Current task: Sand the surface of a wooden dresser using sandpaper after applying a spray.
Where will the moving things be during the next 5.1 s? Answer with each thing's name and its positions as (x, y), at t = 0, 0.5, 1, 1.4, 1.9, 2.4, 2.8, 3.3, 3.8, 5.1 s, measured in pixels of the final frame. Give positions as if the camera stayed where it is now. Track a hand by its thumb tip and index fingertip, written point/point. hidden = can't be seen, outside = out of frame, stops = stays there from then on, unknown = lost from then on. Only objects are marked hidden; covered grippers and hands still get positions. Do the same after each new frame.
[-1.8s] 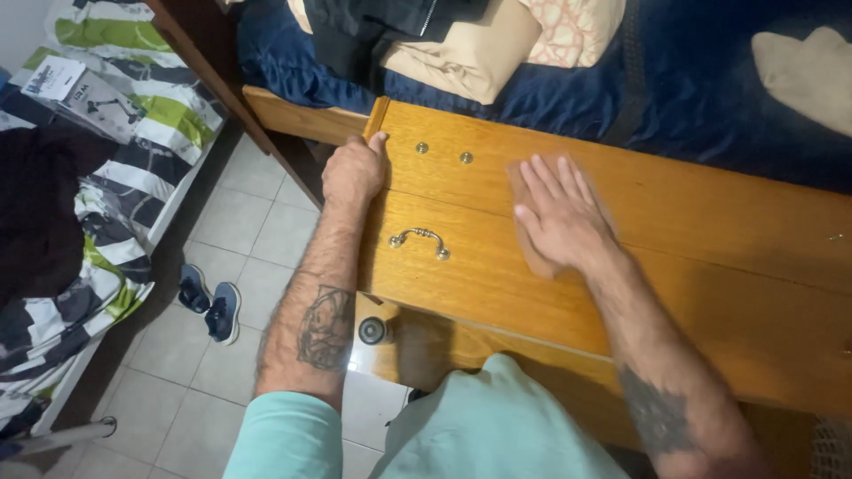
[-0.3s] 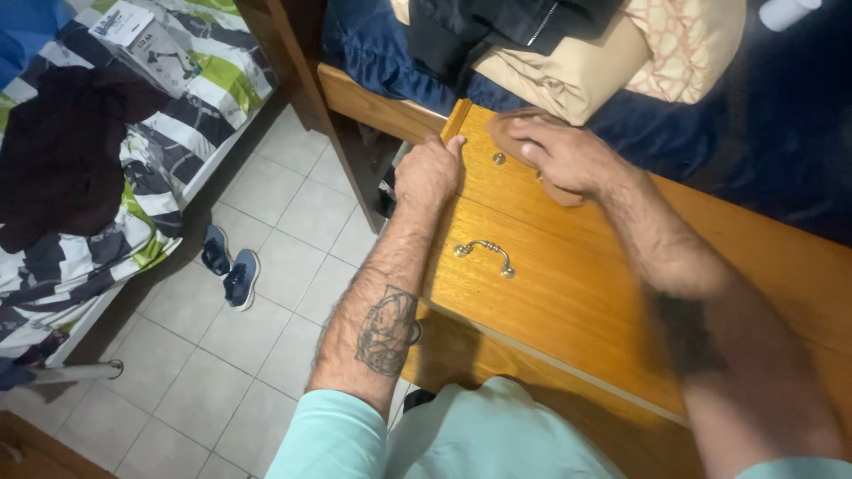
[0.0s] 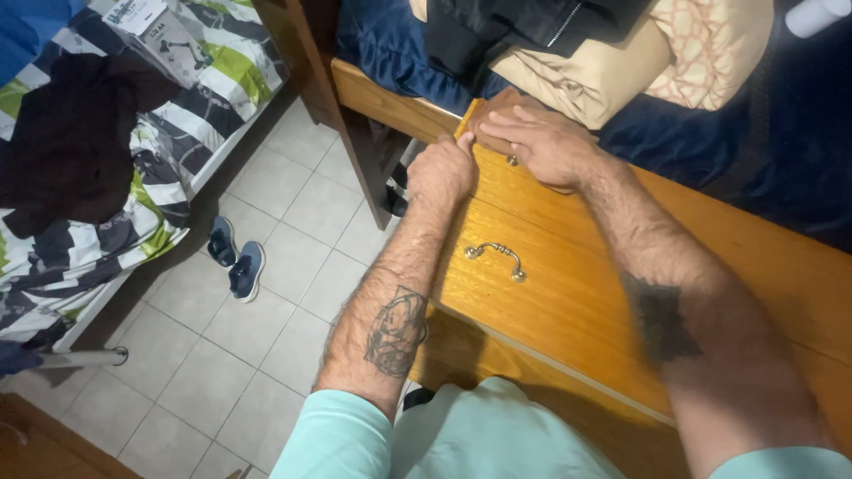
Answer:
brown sandpaper sheet: (516, 126) (604, 185) (513, 197) (518, 175) (543, 226) (526, 196) (531, 214) (662, 266) (642, 282) (585, 320)
right hand: (515, 147)/(482, 128) (588, 204)/(571, 169) (496, 211)/(474, 185) (495, 202)/(478, 166) (532, 223)/(516, 195) (518, 182)/(522, 153) (520, 207)/(514, 169) (656, 257)/(654, 216) (623, 274)/(629, 230) (562, 330)/(565, 274)

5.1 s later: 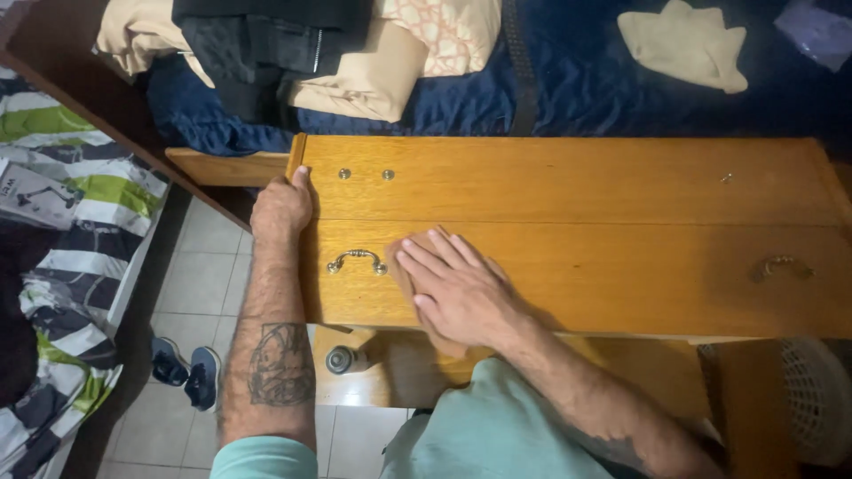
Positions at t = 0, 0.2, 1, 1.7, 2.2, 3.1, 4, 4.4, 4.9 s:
brown sandpaper sheet: (437, 286) (526, 290) (464, 283) (692, 275) (517, 288) (653, 274) (693, 276) (590, 268) (587, 273)
left hand: (303, 170)/(288, 185) (301, 171)/(286, 185) (300, 173)/(281, 186) (298, 175)/(280, 189) (304, 176)/(283, 183) (462, 324)/(448, 219) (468, 327)/(448, 216) (464, 344)/(459, 223) (459, 346)/(460, 223)
right hand: (422, 303)/(402, 255) (512, 291)/(497, 247) (442, 298)/(431, 249) (672, 270)/(688, 229) (500, 296)/(493, 249) (639, 269)/(643, 225) (668, 270)/(675, 227) (573, 269)/(575, 223) (571, 275)/(568, 228)

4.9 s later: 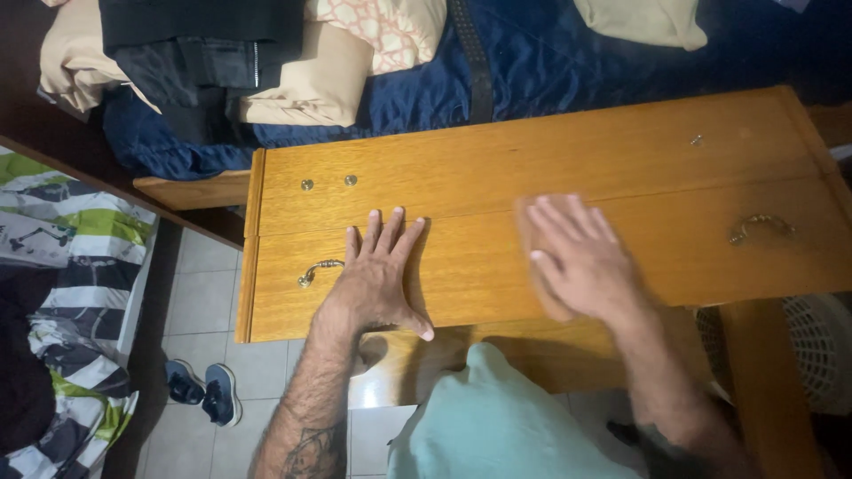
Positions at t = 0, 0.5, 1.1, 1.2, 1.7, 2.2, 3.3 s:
brown sandpaper sheet: (556, 255) (600, 245) (523, 258) (592, 252) (636, 250) (432, 265) (273, 260)
left hand: (431, 346)/(421, 220) (429, 343)/(415, 213) (428, 342)/(410, 216) (431, 345)/(408, 217) (362, 320)/(316, 257) (320, 279)/(320, 262) (309, 283)/(311, 282)
right hand: (541, 259)/(533, 211) (579, 240)/(586, 196) (504, 261)/(495, 217) (575, 249)/(571, 203) (615, 252)/(618, 204) (431, 270)/(397, 243) (285, 274)/(255, 276)

